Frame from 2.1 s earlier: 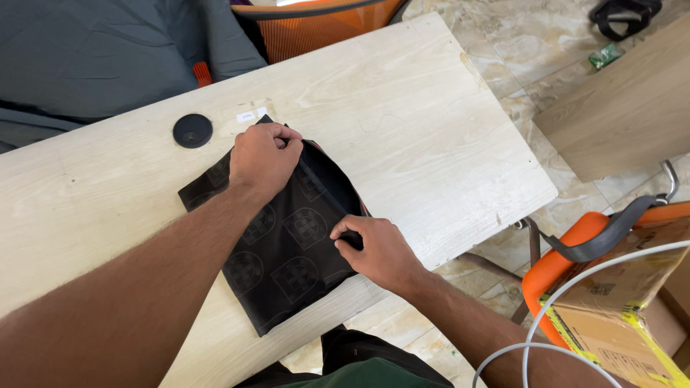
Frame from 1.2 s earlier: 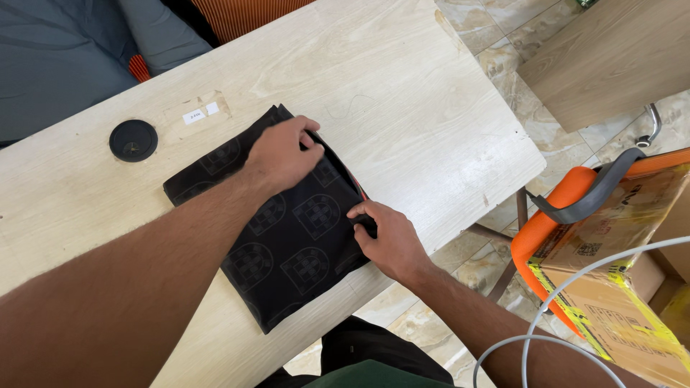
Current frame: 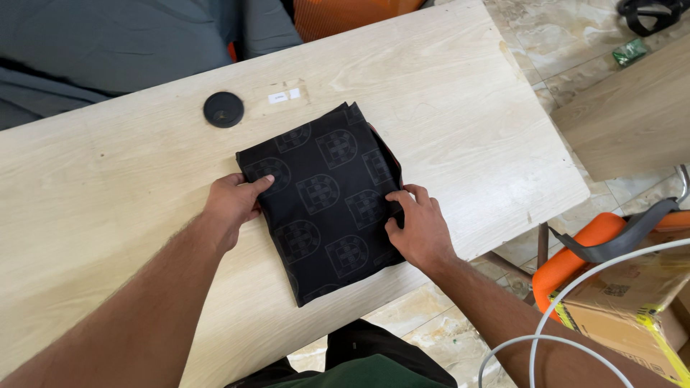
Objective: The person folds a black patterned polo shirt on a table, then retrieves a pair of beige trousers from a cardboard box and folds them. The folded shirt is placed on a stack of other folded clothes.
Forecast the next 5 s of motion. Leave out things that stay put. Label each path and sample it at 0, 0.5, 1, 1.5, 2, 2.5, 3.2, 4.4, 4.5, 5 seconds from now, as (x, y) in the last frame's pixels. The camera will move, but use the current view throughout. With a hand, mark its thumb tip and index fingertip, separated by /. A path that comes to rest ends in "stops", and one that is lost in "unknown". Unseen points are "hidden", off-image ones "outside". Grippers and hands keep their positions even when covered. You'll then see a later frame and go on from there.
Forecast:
black patterned polo shirt: (321, 203) (250, 226) (157, 210) (159, 162) (212, 207) (223, 213) (224, 231) (217, 245) (218, 248) (207, 261)
left hand: (270, 180)/(257, 183) (218, 220)/(192, 207) (122, 186)/(104, 142) (209, 242)/(217, 195) (160, 261)/(133, 244) (177, 248)/(153, 249) (194, 293)/(161, 276) (176, 315)/(160, 317) (175, 316)/(149, 314) (155, 332)/(147, 334)
right hand: (390, 225)/(393, 198) (317, 250)/(321, 227) (223, 238)/(227, 219) (244, 156)/(205, 160) (274, 190)/(298, 189) (279, 210)/(295, 210) (287, 252)/(298, 234) (285, 270)/(298, 263) (285, 273)/(301, 271) (273, 258)/(294, 256)

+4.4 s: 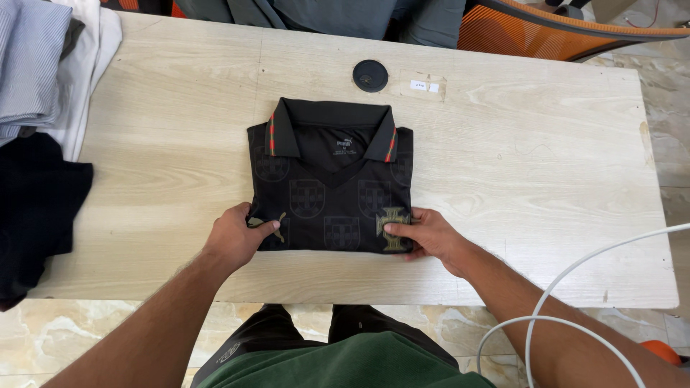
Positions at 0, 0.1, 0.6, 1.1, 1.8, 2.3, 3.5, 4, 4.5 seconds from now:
black patterned polo shirt: (332, 183) (331, 185) (314, 192) (307, 195) (300, 198) (282, 201) (226, 192) (128, 190) outside
left hand: (277, 226)/(257, 223) (274, 226)/(249, 217) (255, 232)/(240, 232) (260, 191)/(236, 178) (256, 184)/(252, 200) (239, 177)/(250, 192) (150, 164)/(186, 164) (3, 153)/(63, 150) outside
right hand: (384, 227)/(389, 229) (383, 231)/(388, 237) (379, 213)/(388, 222) (366, 217)/(374, 222) (356, 195)/(380, 199) (347, 197)/(348, 185) (317, 178)/(312, 145) (264, 147)/(243, 159) (175, 121)/(147, 132)

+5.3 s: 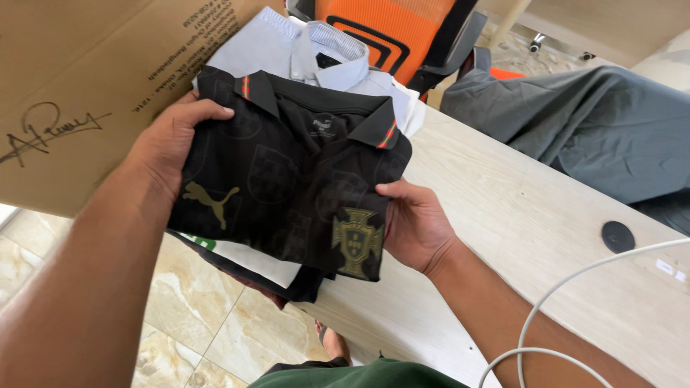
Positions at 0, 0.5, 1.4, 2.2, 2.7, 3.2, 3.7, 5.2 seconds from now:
black patterned polo shirt: (291, 172) (253, 192) (253, 198) (237, 192) (303, 170) stops
left hand: (227, 111)/(236, 94) (208, 123)/(191, 94) (215, 123)/(213, 94) (286, 214)/(261, 182) (318, 308)/(291, 267) (289, 296)/(275, 266) (170, 211)/(170, 193) outside
right hand: (380, 184)/(359, 175) (308, 211)/(309, 201) (336, 188)/(336, 175) (377, 222)/(368, 213) (399, 289)/(382, 271) (347, 286)/(334, 266) (201, 203)/(200, 157) outside

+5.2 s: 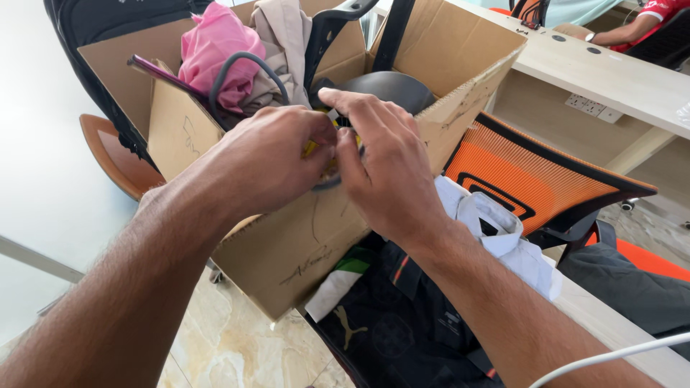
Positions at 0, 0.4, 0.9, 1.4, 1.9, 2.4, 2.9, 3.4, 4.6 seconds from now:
beige trousers: (280, 48) (280, 48) (292, 17) (284, 20) (307, 17) (337, 40) (348, 51) (365, 79) (374, 170)
pink garment: (221, 56) (221, 56) (221, 56) (216, 29) (225, 10) (240, 12) (248, 13) (251, 24) (148, 69)
left hand: (326, 155)/(330, 147) (303, 126)/(303, 104) (290, 69)/(268, 66) (297, 85)/(283, 75) (311, 20)/(313, 16) (350, 58)/(344, 31) (383, 194)/(305, 57) (349, 175)/(285, 46) (277, 164)/(270, 81)
right hand: (346, 132)/(328, 97) (298, 102)/(284, 74) (298, 89)/(293, 47) (303, 100)/(311, 92) (310, 106)/(354, 22) (317, 81)/(317, 60) (340, 93)/(333, 61) (364, 122)/(354, 69) (460, 274)/(442, 252)

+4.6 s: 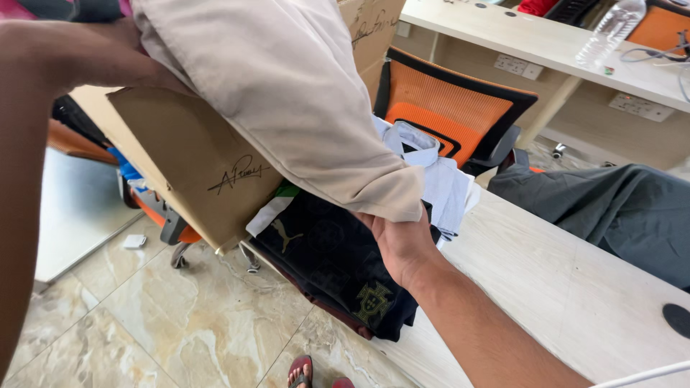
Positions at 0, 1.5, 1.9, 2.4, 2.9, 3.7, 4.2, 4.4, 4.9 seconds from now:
beige trousers: (286, 97) (497, 267) (579, 328) (576, 359) (570, 358) (565, 370) outside outside outside
left hand: (194, 107)/(172, 29) (510, 272)/(503, 211) (610, 300)/(607, 284) outside/(534, 375) (562, 347)/(537, 295) (559, 347)/(532, 304) (624, 386)/(596, 374) (595, 362)/(572, 312) (591, 367)/(527, 329)
right hand: (377, 177)/(365, 167) (605, 301)/(562, 272) outside/(635, 333) outside outside outside outside outside outside

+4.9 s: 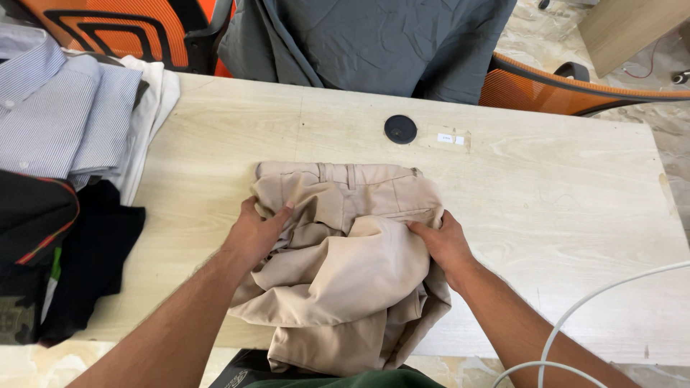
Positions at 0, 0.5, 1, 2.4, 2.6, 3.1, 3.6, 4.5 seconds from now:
beige trousers: (345, 261) (323, 317) outside outside outside outside outside outside
left hand: (291, 209)/(250, 200) (257, 273)/(252, 275) outside/(235, 369) outside outside outside outside outside
right hand: (408, 222)/(425, 215) (399, 255)/(404, 251) (393, 386)/(391, 354) outside outside outside outside outside

